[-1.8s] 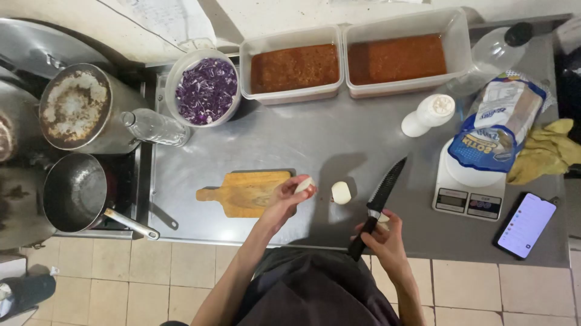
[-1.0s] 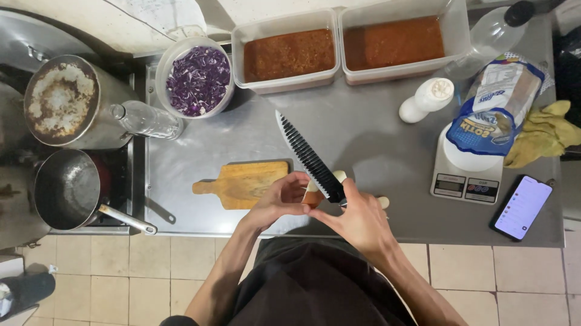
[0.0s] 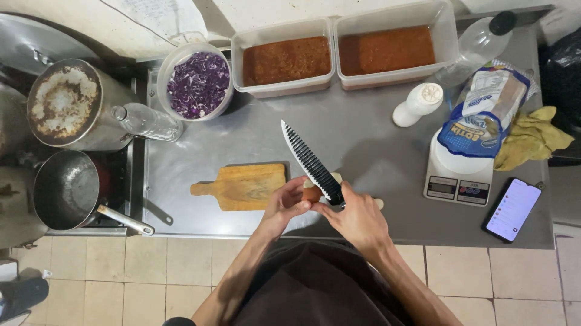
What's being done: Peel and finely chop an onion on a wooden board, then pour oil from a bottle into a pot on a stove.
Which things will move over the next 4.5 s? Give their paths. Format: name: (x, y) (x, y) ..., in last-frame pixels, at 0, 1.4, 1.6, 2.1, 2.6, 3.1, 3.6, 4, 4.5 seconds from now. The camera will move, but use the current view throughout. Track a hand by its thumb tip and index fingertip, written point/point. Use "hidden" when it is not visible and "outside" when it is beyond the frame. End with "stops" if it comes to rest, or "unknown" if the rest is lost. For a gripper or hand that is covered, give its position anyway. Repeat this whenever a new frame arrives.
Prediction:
black ridged kitchen knife: (322, 178) (331, 189) (324, 203) stops
onion half: (311, 192) (309, 215) (308, 221) stops
left hand: (309, 204)/(310, 178) (304, 232)/(319, 205) (300, 242)/(316, 209) (301, 242)/(317, 213) (301, 240)/(314, 212) (302, 232)/(318, 203) (302, 239)/(318, 201) stops
right hand: (317, 206)/(336, 192) (321, 223)/(332, 196) (322, 233)/(334, 209) (321, 234)/(329, 209) (324, 229)/(327, 208) (327, 226)/(337, 211) stops

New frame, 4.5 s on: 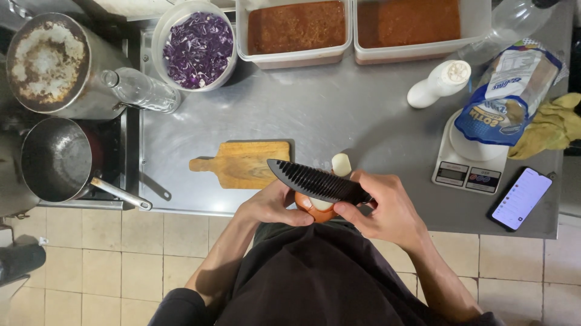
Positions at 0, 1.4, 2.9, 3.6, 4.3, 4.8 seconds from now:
black ridged kitchen knife: (333, 187) (343, 191) (320, 192) (347, 200) (352, 202) (361, 195)
onion half: (316, 206) (320, 201) (294, 190) (302, 192) (314, 191) (310, 190)
brown onion skin: hidden hidden hidden (328, 205) (335, 202) (342, 187)
left hand: (308, 223)/(329, 183) (316, 216)/(336, 189) (294, 198)/(314, 190) (308, 200)/(333, 183) (305, 203)/(331, 190) (306, 206)/(323, 196)
right hand: (335, 207)/(346, 195) (341, 204)/(361, 202) (305, 207)/(322, 215) (328, 215)/(337, 210) (343, 205)/(334, 207) (358, 196)/(346, 205)

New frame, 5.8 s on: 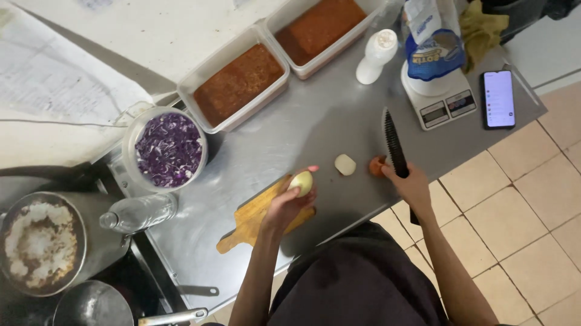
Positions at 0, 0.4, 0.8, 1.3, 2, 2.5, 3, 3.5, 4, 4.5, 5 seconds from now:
black ridged kitchen knife: (399, 162) (404, 157) (394, 167) (408, 175) (354, 174) (354, 177) (358, 176) (361, 177) (364, 183) (358, 180) (360, 180)
onion half: (301, 183) (256, 189) (249, 179) (249, 168) stops
onion half: (345, 165) (345, 165) (345, 165) (342, 157) (343, 187) (346, 194) (351, 192) (346, 187) (346, 190) stops
left hand: (295, 186)/(314, 169) (274, 195)/(264, 178) (258, 179)/(246, 165) (347, 168)/(333, 142) (339, 200)/(347, 177) (338, 208)/(347, 184) (347, 204)/(349, 181) (345, 193)/(342, 174) (343, 197)/(342, 178) (348, 205)/(345, 181) (345, 197)/(345, 179)
right hand: (383, 169)/(391, 172) (385, 163)/(397, 167) (383, 176)/(388, 180) (396, 186)/(401, 184) (343, 201)/(364, 183) (341, 209)/(368, 191) (346, 205)/(374, 187) (350, 200)/(375, 194) (346, 205)/(376, 193) (346, 209)/(374, 194) (343, 206)/(374, 198)

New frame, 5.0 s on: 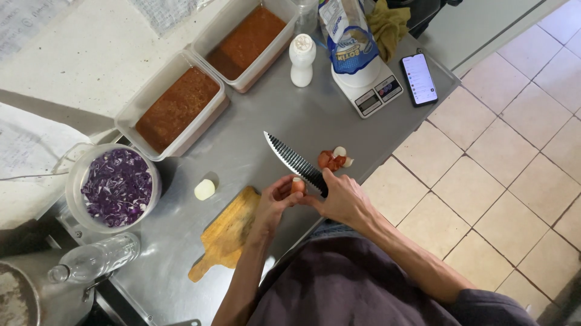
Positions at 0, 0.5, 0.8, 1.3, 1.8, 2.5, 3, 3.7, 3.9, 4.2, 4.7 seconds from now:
black ridged kitchen knife: (310, 174) (309, 180) (310, 181) (305, 180) (306, 179) (307, 172) (316, 165) (309, 186) (304, 203) (305, 217) (305, 214)
onion half: (298, 187) (293, 193) (298, 197) (297, 199) (296, 196) (291, 184) (280, 185) (281, 216) (287, 225) (287, 238) (287, 235)
left hand: (301, 193)/(300, 177) (293, 198)/(293, 184) (298, 202)/(301, 189) (298, 204)/(300, 189) (297, 201)/(297, 186) (293, 186)/(292, 175) (270, 188)/(285, 171) (273, 232)/(286, 204) (277, 244)/(293, 205) (276, 255)/(294, 217) (281, 255)/(298, 225)
right hand: (299, 202)/(327, 188) (300, 207)/(326, 192) (300, 217)/(324, 195) (298, 218)/(320, 195) (301, 212)/(323, 193) (300, 195)/(321, 189) (307, 193)/(328, 186) (306, 216)/(310, 191) (308, 238)/(316, 212) (306, 250)/(322, 224) (306, 238)/(328, 222)

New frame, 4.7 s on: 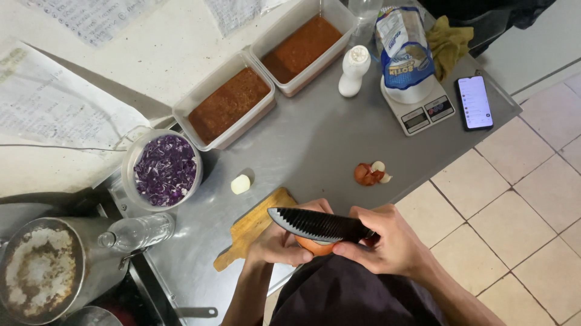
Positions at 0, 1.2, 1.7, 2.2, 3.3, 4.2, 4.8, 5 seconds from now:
black ridged kitchen knife: (337, 227) (343, 215) (329, 208) (329, 207) (331, 204) (333, 190) stops
onion half: (316, 244) (312, 225) (291, 216) (290, 208) (292, 204) (306, 208) stops
left hand: (308, 262)/(328, 236) (323, 244)/(326, 215) (313, 221)/(297, 200) (292, 210)/(297, 204) (303, 207)/(297, 195) (294, 228)/(304, 216) (306, 209)/(311, 195) (302, 198)/(305, 194)
right hand: (334, 251)/(358, 239) (332, 238)/(352, 223) (332, 219)/(355, 219) (326, 223)/(348, 224) (328, 217)/(348, 222) (333, 207)/(332, 203) (330, 211)/(333, 212) (334, 208)/(333, 204)

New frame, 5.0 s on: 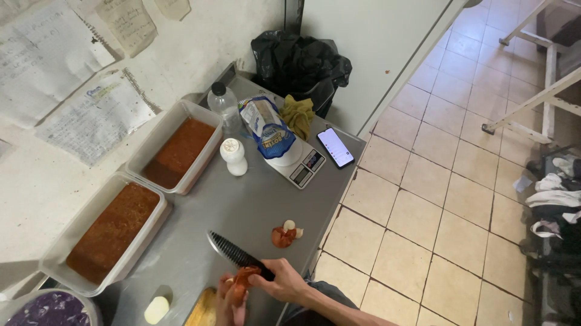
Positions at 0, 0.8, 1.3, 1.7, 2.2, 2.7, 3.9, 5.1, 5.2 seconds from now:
black ridged kitchen knife: (247, 261) (266, 232) (242, 263) (241, 268) (243, 271) (247, 268) (254, 248) (253, 256) (254, 254)
brown onion skin: (247, 275) (251, 248) (228, 241) stops
left hand: (230, 281)/(232, 274) (233, 285)/(235, 280) (225, 287)/(236, 265) (241, 286)/(239, 269) (247, 286)/(235, 262) (226, 284)/(238, 266) (221, 298)/(238, 282) (247, 288)/(233, 276) (247, 289)/(231, 278)
right hand: (251, 277)/(251, 273) (264, 249)/(272, 230) (246, 286)/(255, 269) (244, 288)/(254, 274) (248, 284)/(253, 275) (252, 282)/(258, 277) (261, 271)/(267, 263) (261, 278)/(262, 267) (263, 275)/(264, 263)

